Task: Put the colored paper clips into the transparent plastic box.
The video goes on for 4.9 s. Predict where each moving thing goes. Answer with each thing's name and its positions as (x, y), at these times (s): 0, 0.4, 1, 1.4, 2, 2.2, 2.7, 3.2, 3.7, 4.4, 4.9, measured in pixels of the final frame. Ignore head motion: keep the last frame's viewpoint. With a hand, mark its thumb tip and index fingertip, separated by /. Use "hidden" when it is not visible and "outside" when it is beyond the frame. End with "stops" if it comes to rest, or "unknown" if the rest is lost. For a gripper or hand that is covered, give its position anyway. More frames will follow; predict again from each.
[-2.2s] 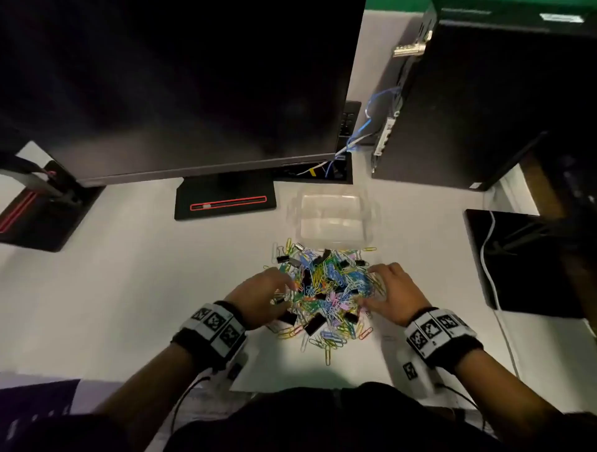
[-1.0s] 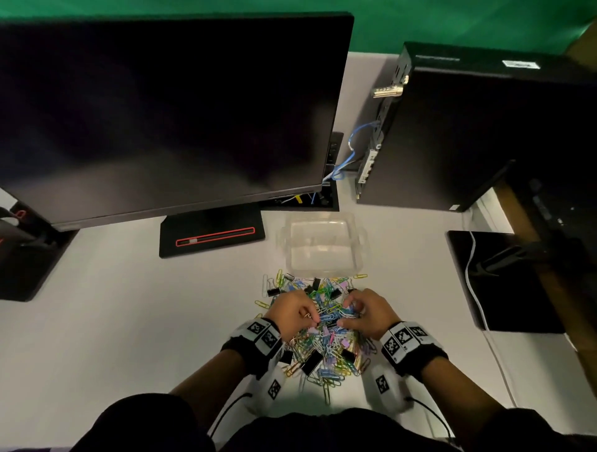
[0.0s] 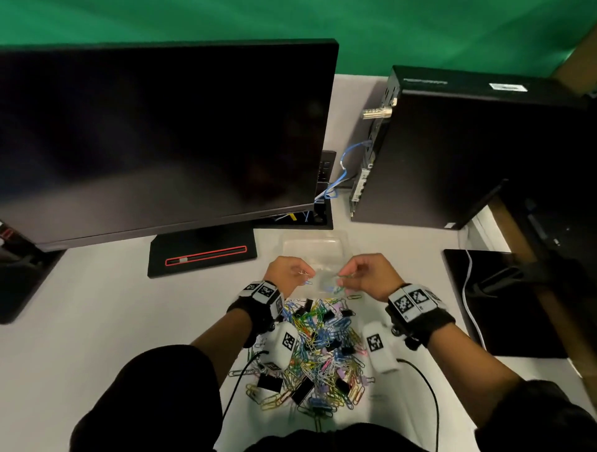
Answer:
bunch of blue paper clips: (336, 284) (326, 273) (325, 279) (325, 279) (325, 279) (325, 279) (325, 279) (325, 279) hidden hidden hidden
bunch of colored paper clips: hidden hidden hidden hidden hidden (350, 344) (352, 328) (354, 311) (326, 277) (323, 279) hidden
bunch of green and blue paper clips: hidden hidden hidden hidden hidden hidden hidden hidden hidden (312, 335) (340, 321)
left hand: (303, 280)/(314, 278) (296, 269)/(310, 269) (304, 347)/(325, 326) (311, 355)/(318, 326) (310, 341)/(313, 322) (312, 344)/(312, 334) (302, 329)/(313, 323) (313, 329)/(310, 328) (297, 316)/(306, 315) (266, 307)/(275, 303) (291, 327)/(293, 310)
right hand: (336, 284)/(341, 278) (335, 265)/(325, 264) (359, 358)/(352, 322) (340, 369)/(337, 333) (351, 384)/(351, 326) (338, 368)/(342, 338) (348, 353)/(350, 344) (349, 321)/(349, 316) (332, 279)/(324, 271) (304, 350)/(306, 327) (327, 332)/(327, 329)

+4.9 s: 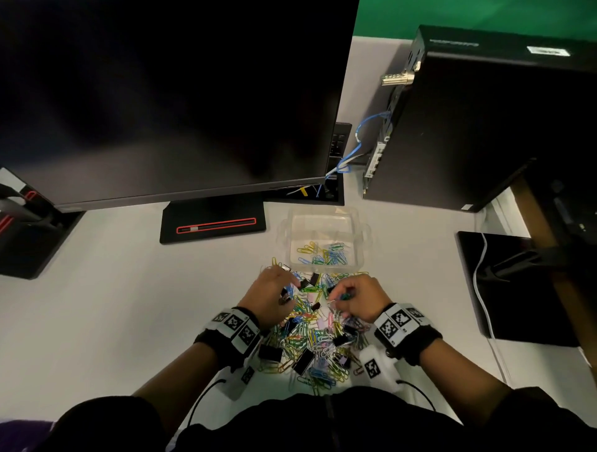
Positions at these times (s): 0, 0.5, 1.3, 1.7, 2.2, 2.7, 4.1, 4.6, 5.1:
small black binder clip: hidden hidden hidden hidden hidden (360, 315) (392, 308) stops
bunch of green and blue paper clips: (345, 295) (342, 248) (332, 253) hidden hidden hidden hidden hidden hidden
bunch of colored paper clips: hidden hidden (303, 282) (307, 277) (309, 250) hidden hidden hidden hidden
bunch of blue paper clips: hidden hidden hidden hidden hidden hidden (345, 320) (363, 320) (368, 279)
left hand: (296, 297)/(299, 282) (307, 318)/(306, 304) (311, 283)/(306, 287) (311, 264)/(318, 267) (309, 239)/(315, 238) (340, 280)/(343, 273) (313, 309)/(313, 299) (330, 350)/(338, 309) (330, 327)/(327, 322)
right hand: (332, 305)/(331, 302) (340, 243)/(337, 241) (362, 309)/(355, 298) (347, 335)/(339, 298) (352, 344)/(342, 296) (355, 326)/(353, 313) (335, 338)/(333, 305) (354, 327)/(349, 320) (356, 283)/(354, 278)

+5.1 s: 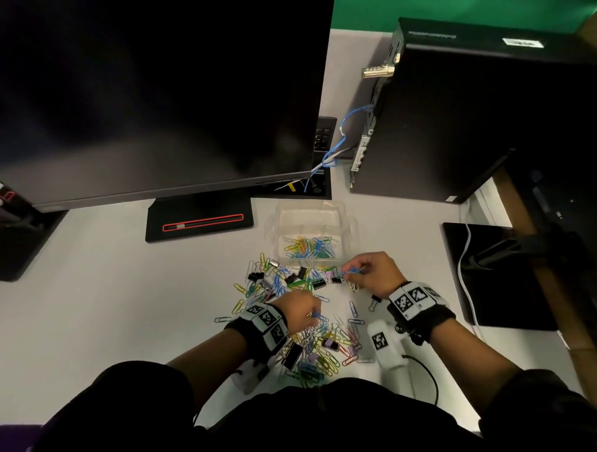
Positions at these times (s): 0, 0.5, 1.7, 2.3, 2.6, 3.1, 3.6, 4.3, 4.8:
large black binder clip: (292, 356) (292, 356) (292, 356) (294, 353) (297, 354) (281, 307) (268, 305) (262, 303) (262, 303)
small black binder clip: (330, 344) (330, 344) (330, 344) (336, 341) (336, 329) (375, 312) hidden hidden (378, 313)
bunch of blue paper clips: (354, 271) (329, 235) (325, 244) hidden hidden hidden hidden hidden hidden
left hand: (319, 319)/(316, 315) (312, 288)/(309, 289) (312, 277)/(319, 277) (295, 369)/(304, 341) (295, 368)/(302, 341) (290, 318)/(284, 295) (278, 314)/(275, 287) (316, 359)/(315, 350) (307, 320)/(299, 321)
right hand: (344, 276)/(342, 271) (330, 238)/(325, 234) (341, 346)/(334, 334) (328, 348)/(320, 337) (335, 337)/(326, 324) (378, 318)/(369, 309) (345, 342)/(340, 334) (337, 356)/(335, 312) (320, 361)/(318, 311)

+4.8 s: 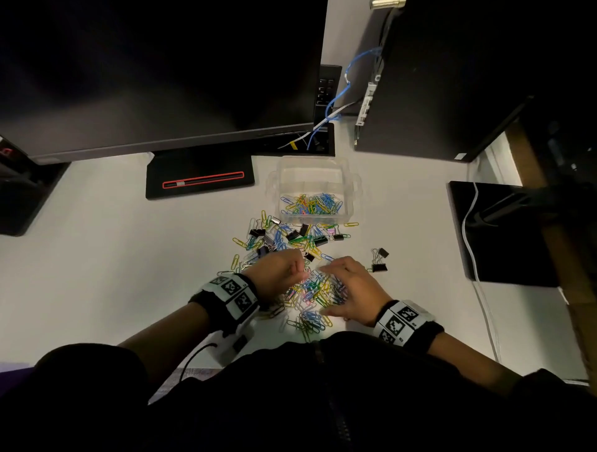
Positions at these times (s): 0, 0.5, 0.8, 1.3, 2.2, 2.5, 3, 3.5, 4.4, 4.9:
bunch of colored paper clips: hidden (315, 290) (316, 286) (355, 261) (328, 202) hidden hidden hidden hidden hidden
bunch of colored paper clips: hidden hidden hidden hidden hidden hidden (300, 233) (303, 190) hidden hidden
left hand: (308, 272)/(300, 274) (260, 247)/(254, 245) (299, 284)/(295, 265) (326, 313)/(330, 260) (315, 289)/(335, 283) (316, 281)/(327, 282) (311, 235)/(314, 234) (308, 190)/(310, 188) (304, 279)/(305, 270) (308, 326)/(309, 297)
right hand: (320, 312)/(319, 266) (308, 317)/(305, 269) (319, 295)/(316, 282) (355, 273)/(359, 267) (346, 213)/(331, 200) (326, 208)/(311, 212) (333, 199)/(327, 194) (352, 271)/(342, 258) (353, 287)/(340, 270) (351, 317)/(358, 304)

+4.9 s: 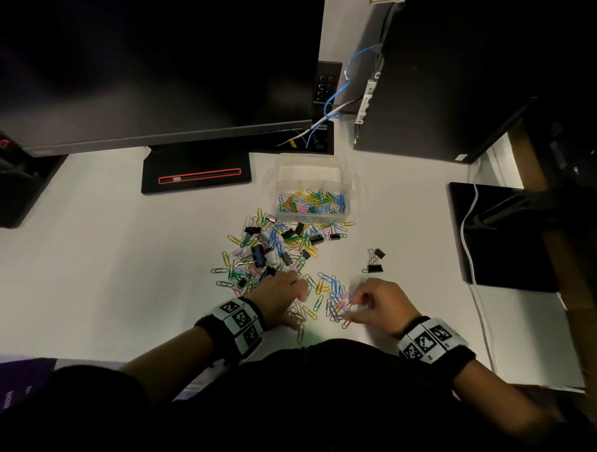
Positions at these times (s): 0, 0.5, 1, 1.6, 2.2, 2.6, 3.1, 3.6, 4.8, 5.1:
large black binder clip: (250, 302) (250, 302) (250, 302) (250, 302) (245, 295) (239, 288) hidden hidden hidden (242, 287)
bunch of colored paper clips: hidden hidden hidden hidden hidden hidden (314, 290) (318, 289) (338, 270) (345, 228)
left hand: (301, 326)/(302, 297) (341, 292)/(344, 273) (344, 270)/(339, 266) (247, 249)/(240, 247) (255, 301)/(261, 279) (248, 292)/(250, 274) (251, 317)/(260, 302) (294, 285)/(304, 270) (260, 272)/(264, 269) (255, 300)/(262, 277)
right hand: (344, 318)/(352, 305) (353, 305)/(357, 300) (368, 309)/(373, 293) (312, 304)/(307, 267) (297, 302)/(291, 282) (289, 306)/(269, 306) (326, 302)/(324, 252) (320, 313)/(316, 258) (332, 285)/(328, 275) (339, 241)/(334, 234)

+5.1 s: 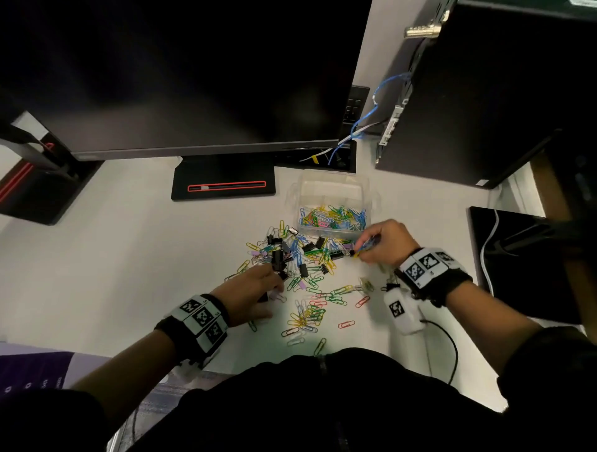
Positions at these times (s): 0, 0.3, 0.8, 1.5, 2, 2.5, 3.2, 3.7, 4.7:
bunch of colored paper clips: (367, 245) (351, 209) (339, 218) hidden hidden hidden hidden hidden hidden
bunch of colored paper clips: hidden hidden hidden (318, 305) (318, 308) (322, 310) (327, 303) (360, 253) (334, 225)
left hand: (274, 310)/(282, 288) (250, 321)/(261, 305) (267, 319)/(265, 317) (306, 317)/(313, 286) (305, 326)/(306, 283) (298, 345)/(305, 289) (319, 336)/(317, 291) (309, 297)/(319, 292) (314, 247)/(324, 253)
right hand: (360, 258)/(355, 251) (348, 214)/(345, 208) (361, 270)/(350, 262) (324, 306)/(318, 280) (324, 315)/(319, 288) (335, 343)/(332, 283) (326, 313)/(324, 301) (348, 265)/(350, 261) (341, 230)/(328, 226)

